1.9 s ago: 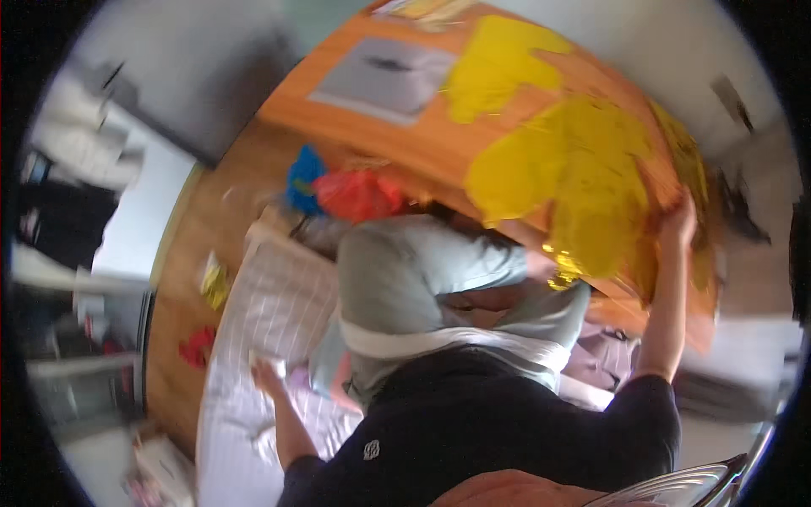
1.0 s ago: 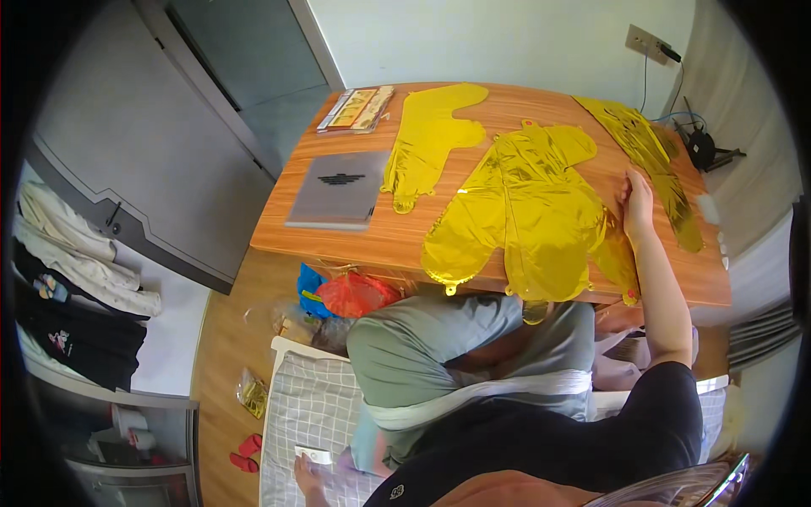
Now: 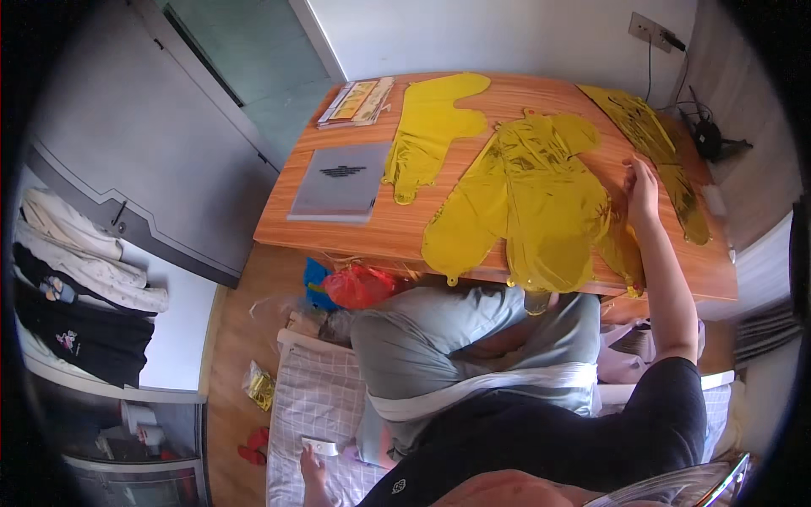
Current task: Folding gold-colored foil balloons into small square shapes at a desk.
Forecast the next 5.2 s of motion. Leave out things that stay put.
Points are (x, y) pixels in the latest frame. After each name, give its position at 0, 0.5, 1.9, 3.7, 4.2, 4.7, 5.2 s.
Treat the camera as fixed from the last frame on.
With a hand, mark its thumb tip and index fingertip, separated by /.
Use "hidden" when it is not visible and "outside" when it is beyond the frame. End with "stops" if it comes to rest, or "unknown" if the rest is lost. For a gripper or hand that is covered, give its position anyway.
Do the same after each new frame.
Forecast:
right hand: (634, 155)/(626, 162) (633, 157)/(627, 163) (637, 156)/(633, 162) (596, 215)/(589, 205) stops

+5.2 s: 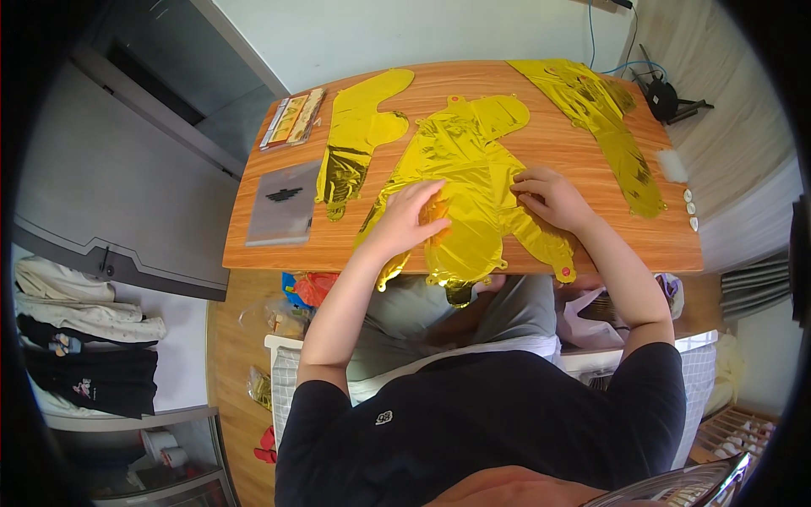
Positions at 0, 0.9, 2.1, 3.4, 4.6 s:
gold foil letter A balloon: (461, 181) (468, 181) (476, 178) (478, 179) (480, 183)
left hand: (445, 223)/(443, 183) (423, 191)/(419, 159) unknown
right hand: (525, 199)/(519, 189) (529, 193)/(523, 184) (536, 186)/(529, 177) stops

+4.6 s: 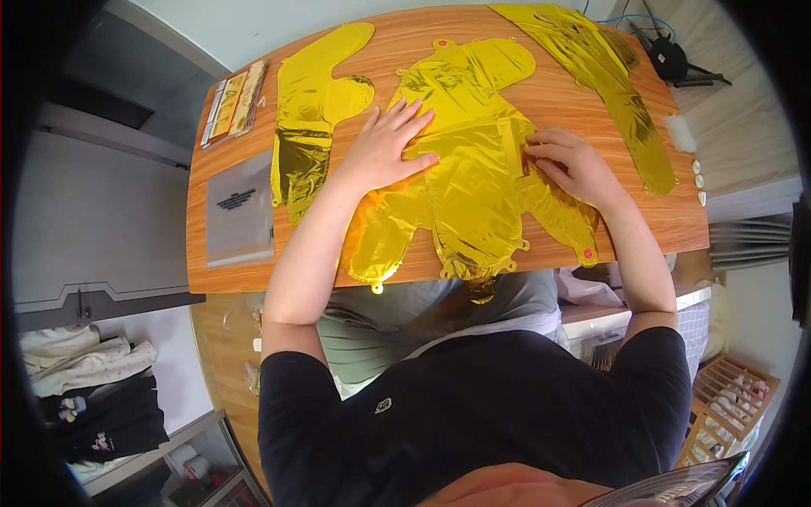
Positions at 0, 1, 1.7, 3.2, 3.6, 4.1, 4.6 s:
right hand: (545, 164)/(534, 151) (537, 64)/(543, 57) (512, 54)/(518, 49) (469, 59)/(465, 50) (456, 64)/(457, 53) (451, 73)/(452, 49) (454, 62)/(457, 45)

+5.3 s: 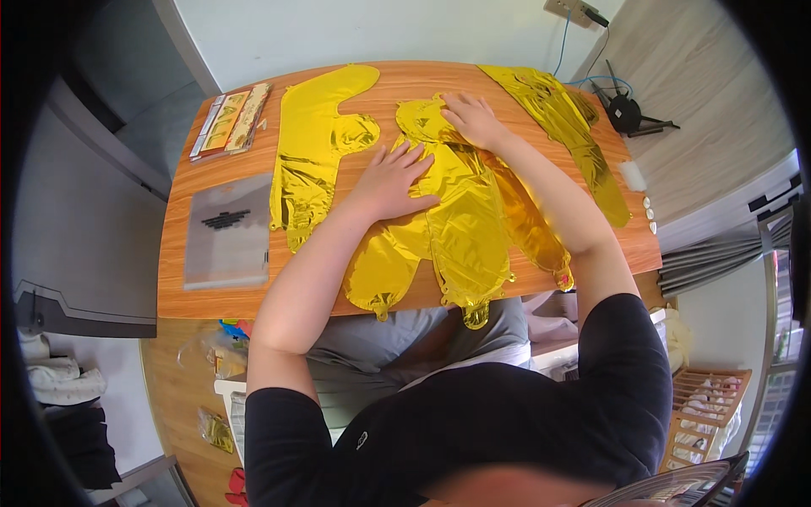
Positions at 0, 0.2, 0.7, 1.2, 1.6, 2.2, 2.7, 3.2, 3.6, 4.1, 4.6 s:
right hand: (443, 114)/(443, 97) (441, 115)/(442, 97) (439, 119)/(440, 96) (458, 98)/(457, 83) (531, 196)/(543, 191) (510, 198)/(513, 211) (489, 179)/(482, 162) (471, 172)/(472, 157) (457, 188)/(465, 151) (450, 193)/(465, 148) (446, 192)/(462, 147)

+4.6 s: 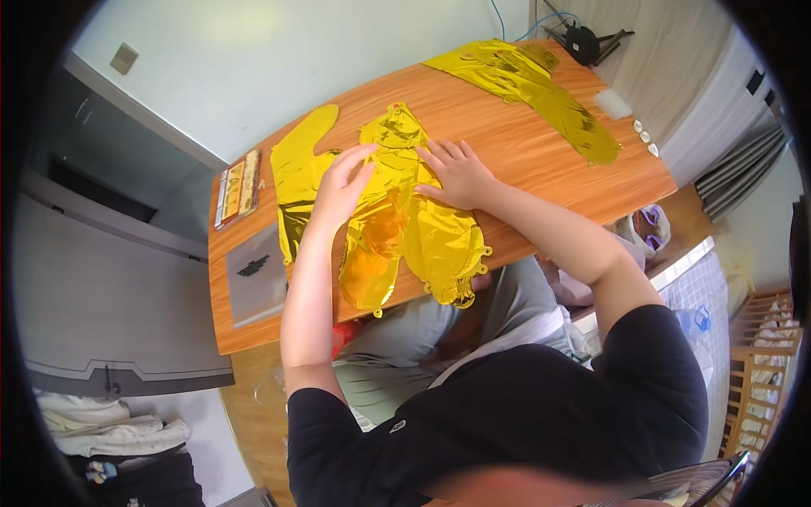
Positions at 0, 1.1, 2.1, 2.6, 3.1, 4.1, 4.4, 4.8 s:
left hand: (368, 164)/(368, 143) (411, 139)/(413, 132) (460, 252)/(466, 240) (461, 254)/(470, 239) (467, 263)/(475, 235) (404, 254)/(409, 234) (425, 252)/(416, 230) (420, 264)/(418, 228)

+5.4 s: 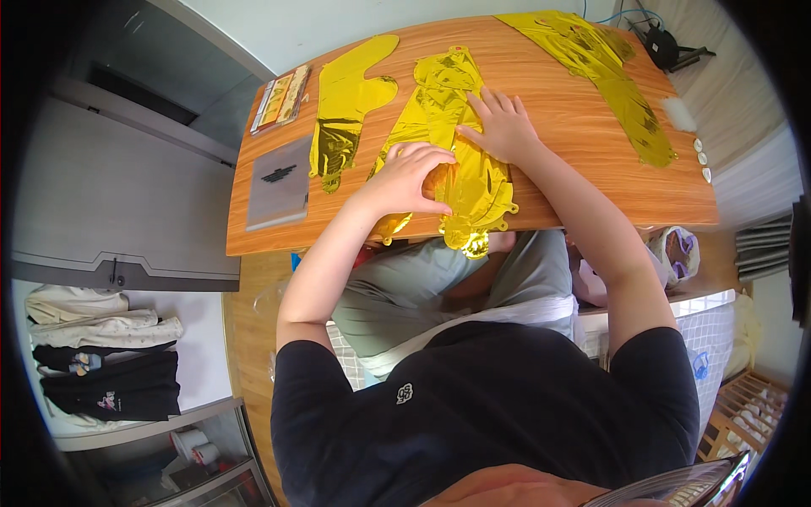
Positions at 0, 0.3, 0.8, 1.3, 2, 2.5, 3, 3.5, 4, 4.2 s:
gold foil letter A balloon: (450, 143) (452, 145) (454, 147) (447, 148) (445, 148) (449, 147) (460, 145) stops
left hand: (445, 213)/(454, 161) (445, 215)/(455, 147) (444, 220)/(460, 130) (409, 167)/(400, 136) (376, 189)/(365, 174) (394, 156)/(381, 115) (424, 130)/(422, 111) (435, 146)/(435, 114) (439, 169)/(437, 120) (437, 168)/(435, 118)
right hand: (460, 129)/(472, 92) (460, 132)/(472, 92) (457, 145)/(472, 92) unknown

